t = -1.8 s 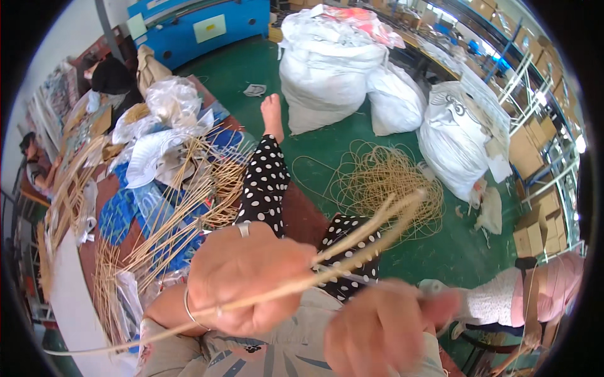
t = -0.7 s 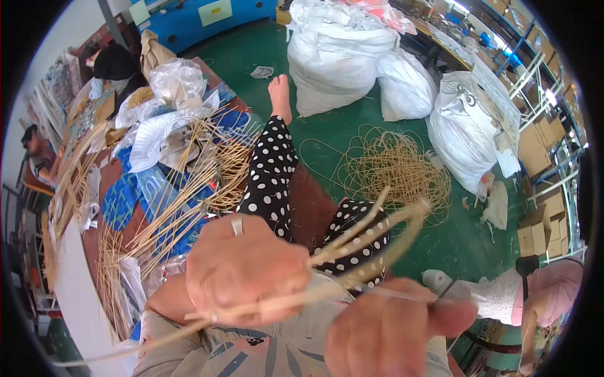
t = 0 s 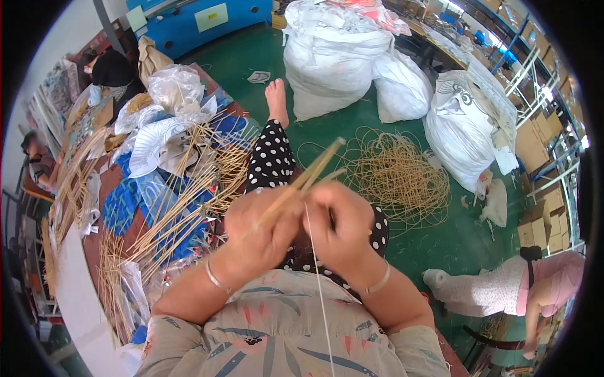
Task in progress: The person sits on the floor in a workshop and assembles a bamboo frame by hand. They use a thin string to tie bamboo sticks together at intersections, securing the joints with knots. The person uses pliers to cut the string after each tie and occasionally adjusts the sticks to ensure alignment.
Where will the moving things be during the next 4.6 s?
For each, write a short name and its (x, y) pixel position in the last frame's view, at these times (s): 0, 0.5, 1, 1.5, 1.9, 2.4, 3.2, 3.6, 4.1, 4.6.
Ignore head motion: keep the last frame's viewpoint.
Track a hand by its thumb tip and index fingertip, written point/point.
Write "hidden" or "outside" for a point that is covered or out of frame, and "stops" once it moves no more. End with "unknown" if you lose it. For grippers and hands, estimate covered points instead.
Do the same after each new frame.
bent bamboo stick frame: (294, 196) (280, 203) (288, 207) (158, 207) (93, 271) hidden hidden hidden hidden hidden
bent bamboo stick frame: hidden hidden hidden hidden hidden hidden hidden hidden (211, 160) (227, 123)
purple-handled snips: (332, 220) (357, 218) (331, 214) (344, 202) hidden hidden hidden hidden hidden hidden
left hand: (295, 214)/(300, 205) (300, 225)/(303, 204) (320, 233)/(321, 210) (172, 208)/(178, 206) (95, 252)/(102, 257) (166, 226)/(165, 228) (195, 193)/(193, 195) (201, 189)/(201, 190) (201, 175)/(200, 176) (191, 161)/(191, 158)
right hand: (307, 215)/(313, 211) (344, 230)/(363, 199) (333, 223)/(344, 202) (342, 207)/(340, 196) (314, 218)/(311, 212) (299, 249)/(297, 243) (304, 273)/(306, 266) (305, 270)/(307, 265) (305, 267)/(307, 263) (306, 237)/(304, 219)

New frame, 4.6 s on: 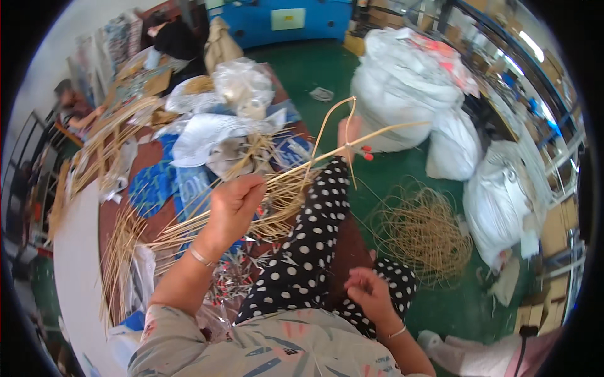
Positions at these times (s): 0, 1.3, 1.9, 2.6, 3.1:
bent bamboo stick frame: (311, 162) (400, 318) (379, 334) (394, 354) (398, 351)
purple-handled snips: hidden (463, 316) (476, 366) (499, 305) (421, 373)
silver metal clip: (297, 151) (406, 293) (394, 322) (414, 336) (417, 339)
red-tipped metal clip: (359, 151) (444, 329) hidden hidden (440, 326)
left hand: (260, 190)/(261, 186) (393, 340)/(394, 331) (369, 336)/(365, 335) (390, 362)/(389, 356) (393, 356)/(392, 354)
right hand: (349, 293)/(352, 274) (456, 322)/(444, 308) (439, 371)/(442, 367) (486, 291)/(484, 286) (389, 365)/(391, 364)

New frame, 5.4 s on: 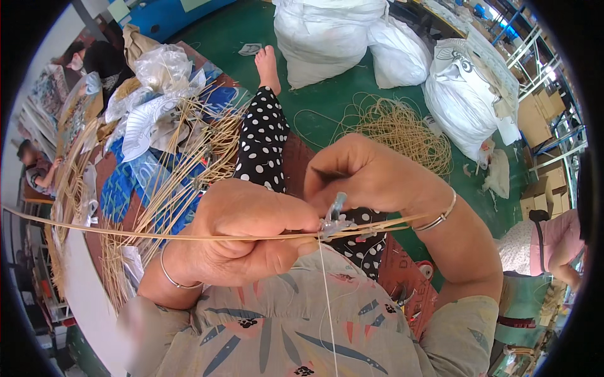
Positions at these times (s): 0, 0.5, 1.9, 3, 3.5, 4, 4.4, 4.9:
bent bamboo stick frame: (311, 235) (255, 186) (293, 163) (287, 153) (286, 166) (293, 167) (291, 182) (254, 218)
purple-handled snips: (330, 176) hidden (332, 173) (324, 164) (329, 181) (316, 178) (370, 176) (288, 189)
thin white string: (328, 302) hidden (310, 255) (304, 252) (301, 260) (319, 266) hidden hidden
silver metal clip: (334, 214) hidden (296, 144) (280, 136) (269, 144) (276, 143) (296, 160) (259, 211)
red-tipped metal clip: hidden hidden hidden hidden (351, 131) (354, 136) (321, 182) (288, 226)
left hand: (308, 250)/(305, 234) (223, 212)/(220, 198) (292, 164)/(291, 160) (287, 172)/(285, 175) (297, 197)/(288, 178) (305, 203)/(294, 172) (288, 190)/(284, 186) (257, 229)/(257, 225)
right hand: (321, 193)/(318, 194) outside (300, 162)/(308, 164) (296, 169)/(302, 174) (322, 195)/(345, 162) (309, 187)/(323, 162) (325, 164)/(340, 119) (261, 201)/(266, 181)

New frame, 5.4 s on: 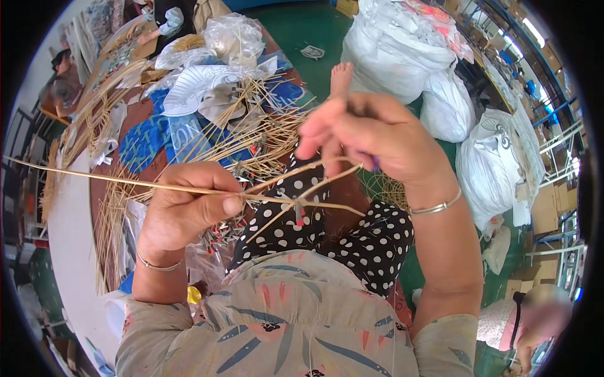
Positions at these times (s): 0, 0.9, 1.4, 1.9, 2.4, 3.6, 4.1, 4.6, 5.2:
bent bamboo stick frame: (255, 197) (357, 151) (368, 191) (351, 193) (277, 171) (374, 254) (368, 273) (372, 253) (369, 251)
purple-handled snips: (370, 160) (445, 215) (444, 234) (389, 225) (315, 198) hidden (439, 311) hidden hidden
red-tipped metal clip: (299, 211) (384, 196) (390, 223) (365, 202) hidden hidden hidden hidden hidden
left hand: (244, 203)/(240, 201) (196, 138)/(294, 116) (391, 210)/(390, 207) (364, 202)/(364, 203) (295, 181)/(300, 181) (389, 270)/(398, 253) (383, 267)/(393, 253) (383, 274)/(394, 262) (379, 269)/(394, 248)
right hand: (330, 135)/(307, 137) (416, 210)/(418, 210) (414, 225)/(425, 223) (353, 227)/(363, 193) (297, 204)/(298, 172) (361, 270)/(361, 261) (404, 318)/(424, 262) (394, 259)/(388, 248) (381, 244)/(378, 246)

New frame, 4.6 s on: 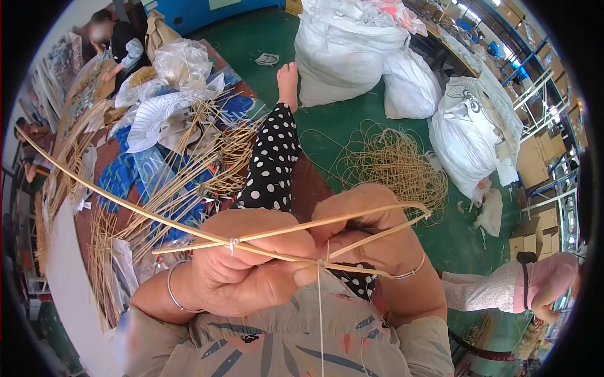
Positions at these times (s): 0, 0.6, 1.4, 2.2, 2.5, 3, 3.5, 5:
bent bamboo stick frame: (288, 256) (289, 254) (266, 183) (308, 292) (294, 202) (322, 321) (296, 205) hidden
purple-handled snips: hidden hidden (346, 283) (376, 292) (346, 216) (342, 217) (338, 219) hidden
thin white string: (321, 320) (318, 320) (305, 288) (344, 328) (321, 286) (356, 346) (323, 288) hidden
left hand: (306, 276)/(315, 263) (306, 271)/(318, 247) (281, 191)/(285, 180) (303, 266)/(318, 265) (301, 200)/(303, 196) (329, 315)/(314, 301) (306, 217)/(314, 206) (116, 198)/(122, 208)
right hand: (324, 258)/(319, 247) (312, 244)/(315, 246) (319, 271)/(332, 270) (323, 263)/(332, 256) (311, 212)/(318, 207) outside/(365, 360) (316, 213)/(326, 212) (317, 209)/(313, 195)

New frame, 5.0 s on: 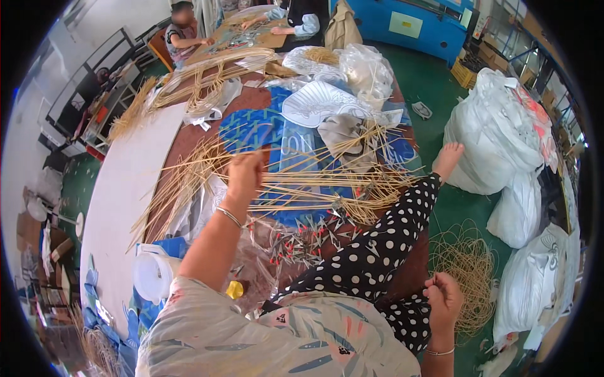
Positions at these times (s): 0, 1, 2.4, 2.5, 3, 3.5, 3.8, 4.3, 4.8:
bent bamboo stick frame: hidden hidden (420, 193) (440, 217) (470, 270) (481, 289) (474, 302) (467, 307) (463, 303)
purple-handled snips: hidden hidden hidden (471, 291) (491, 310) (496, 325) (492, 326) (490, 327) (512, 352)
left hand: (258, 153)/(259, 165) (329, 183)/(329, 183) (362, 195)/(360, 195) (377, 208)/(376, 209) (414, 249)/(421, 243) (453, 321)/(469, 291) (465, 318)/(473, 304) (461, 315)/(460, 310) (451, 301)/(454, 308)
right hand: (430, 290)/(434, 277) (388, 307)/(391, 297) (430, 292)/(430, 284) (458, 286)/(460, 275) (494, 301)/(492, 290) (504, 320)/(501, 304) (501, 318)/(490, 307) (494, 325)/(485, 310) (501, 336)/(514, 325)

